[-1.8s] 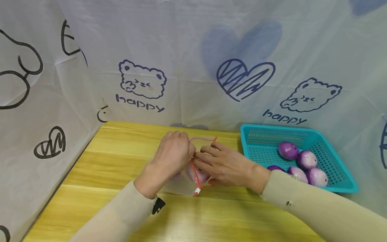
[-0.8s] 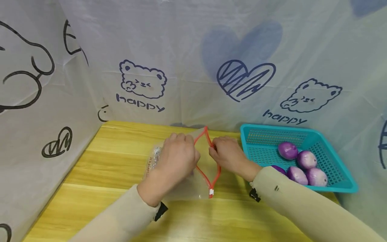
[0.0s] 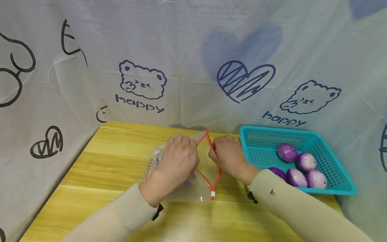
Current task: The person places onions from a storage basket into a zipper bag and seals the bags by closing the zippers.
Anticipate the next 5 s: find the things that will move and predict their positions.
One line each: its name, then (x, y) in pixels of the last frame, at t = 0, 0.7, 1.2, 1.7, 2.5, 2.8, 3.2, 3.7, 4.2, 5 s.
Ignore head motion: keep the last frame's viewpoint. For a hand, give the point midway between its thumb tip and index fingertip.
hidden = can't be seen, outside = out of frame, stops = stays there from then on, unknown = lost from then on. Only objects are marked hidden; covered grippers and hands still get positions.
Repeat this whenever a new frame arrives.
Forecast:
dark purple onion: (276, 175) (276, 175) (276, 175) (276, 175) (270, 159) (269, 161) (269, 160) (268, 160) (270, 152) (272, 135)
right hand: (212, 149) (225, 146) (256, 154) (270, 166) (266, 158) (268, 155) (267, 157) (266, 159) (269, 153) (271, 136)

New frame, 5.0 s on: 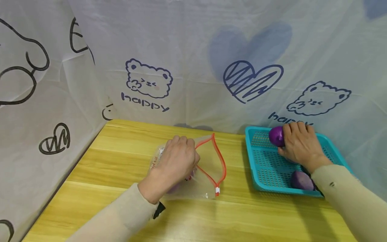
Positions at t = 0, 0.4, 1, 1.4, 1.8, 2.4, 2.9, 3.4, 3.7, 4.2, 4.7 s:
dark purple onion: (279, 136) (271, 132) (236, 137) (211, 147) (204, 150) hidden hidden hidden hidden hidden hidden
left hand: (189, 151) (189, 150) (188, 148) (191, 148) (191, 149) (187, 141) (190, 148) (192, 147) (191, 149) stops
right hand: (277, 137) (270, 134) (237, 138) (215, 145) (205, 147) (219, 150) (219, 152) (222, 152) (222, 152) (224, 151) (249, 155)

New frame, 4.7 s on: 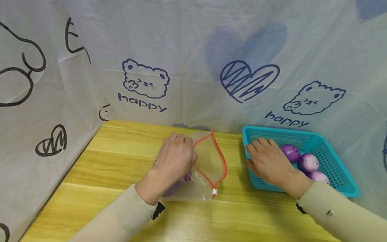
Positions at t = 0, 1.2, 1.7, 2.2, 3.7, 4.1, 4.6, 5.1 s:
pale lilac onion: (299, 179) (299, 179) (283, 171) (283, 166) (281, 141) (274, 133) (264, 129) (248, 130)
right hand: (246, 154) (298, 163) (283, 161) (278, 163) (278, 142) (272, 134) (263, 130) (249, 131)

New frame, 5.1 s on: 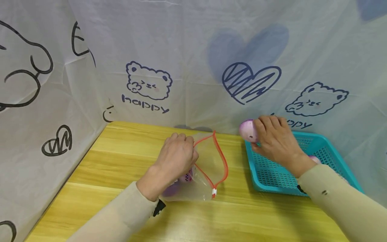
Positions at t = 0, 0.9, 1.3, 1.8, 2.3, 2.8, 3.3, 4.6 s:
clear zipper bag with red seal: (193, 172) (188, 173) (187, 174) (188, 171) (191, 171) (193, 167) (202, 171) (204, 172)
pale lilac onion: (249, 130) (202, 174) (199, 173) (196, 171) (195, 170) (193, 181) (203, 183) (201, 185)
left hand: (188, 150) (188, 144) (187, 145) (183, 143) (181, 146) (185, 141) (199, 149) (197, 150)
right hand: (251, 132) (200, 167) (200, 166) (222, 163) (217, 152) (222, 146) (229, 152) (275, 142)

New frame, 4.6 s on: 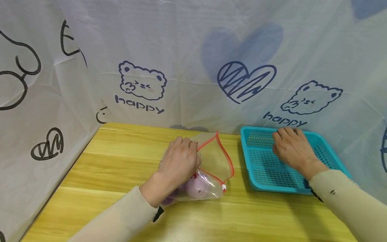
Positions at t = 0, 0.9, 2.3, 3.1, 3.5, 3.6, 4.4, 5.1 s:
bright purple onion: hidden (286, 153) (278, 152) (268, 140) (258, 133) (256, 133) (217, 146) (197, 163)
right hand: (271, 141) (283, 150) (274, 152) (264, 141) (256, 134) (254, 133) (218, 146) (206, 153)

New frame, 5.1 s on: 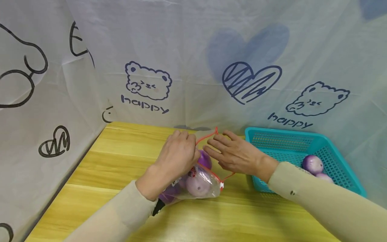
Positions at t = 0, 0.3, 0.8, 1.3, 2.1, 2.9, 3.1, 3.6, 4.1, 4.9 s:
bright purple onion: (203, 161) (200, 165) (202, 165) (202, 166) (203, 168) stops
right hand: (210, 153) (218, 146) (226, 150) (226, 148) (246, 147) (287, 147) (293, 146) (307, 154) (308, 157) (305, 162)

